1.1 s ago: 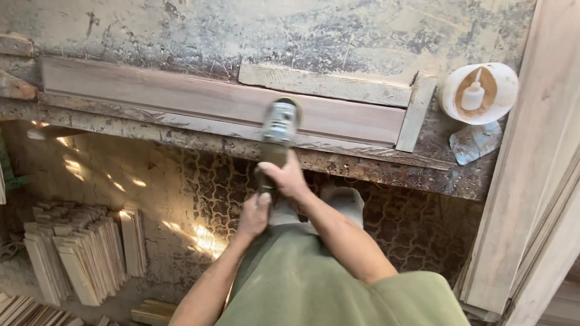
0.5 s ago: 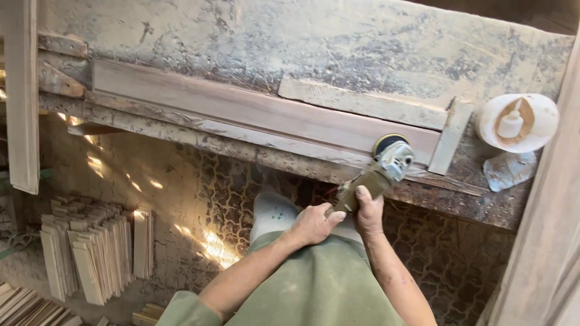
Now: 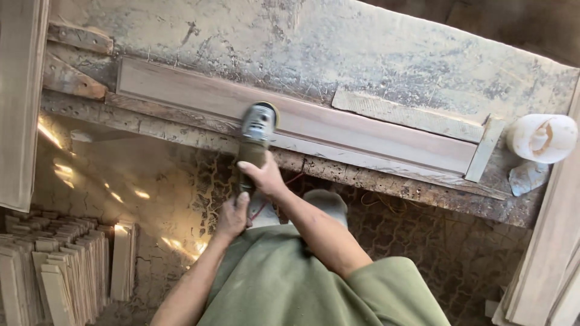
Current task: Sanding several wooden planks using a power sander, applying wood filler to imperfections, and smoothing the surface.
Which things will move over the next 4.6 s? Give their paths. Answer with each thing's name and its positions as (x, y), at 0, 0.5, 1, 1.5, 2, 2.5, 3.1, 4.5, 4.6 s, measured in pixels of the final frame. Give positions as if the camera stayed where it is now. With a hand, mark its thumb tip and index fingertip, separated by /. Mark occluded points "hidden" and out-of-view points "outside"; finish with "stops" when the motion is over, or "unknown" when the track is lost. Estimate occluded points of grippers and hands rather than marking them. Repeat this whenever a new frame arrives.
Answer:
olive-green power sander: (255, 145) (352, 161) (275, 132) (137, 113) (251, 133) (147, 94) (342, 134) (130, 112) (162, 116)
left hand: (249, 193)/(252, 211) (322, 201)/(308, 208) (247, 174)/(245, 188) (141, 159)/(159, 177) (223, 175)/(226, 190) (154, 143)/(173, 158) (316, 168)/(301, 181) (142, 160)/(159, 177) (170, 167)/(182, 185)
right hand: (237, 165)/(248, 152) (325, 168)/(329, 163) (262, 150)/(270, 138) (121, 136)/(132, 127) (232, 153)/(239, 146) (133, 117)/(144, 108) (324, 139)/(327, 133) (107, 135)/(129, 127) (132, 137)/(146, 125)

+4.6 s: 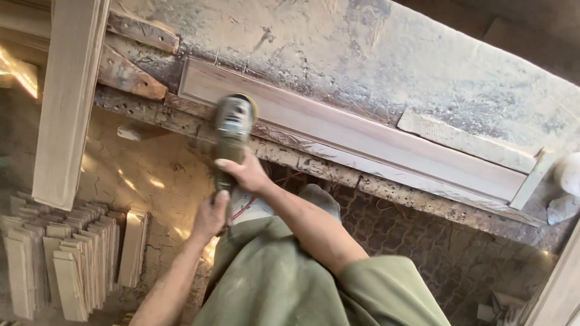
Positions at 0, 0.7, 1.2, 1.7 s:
olive-green power sander: (231, 143) (421, 250) (410, 270) (419, 286)
left hand: (232, 194)/(236, 210) (374, 279)/(365, 265) (357, 296)/(362, 285) (357, 202)/(354, 203)
right hand: (210, 165)/(216, 152) (409, 252)/(408, 240) (399, 295)/(398, 265) (398, 311)/(412, 282)

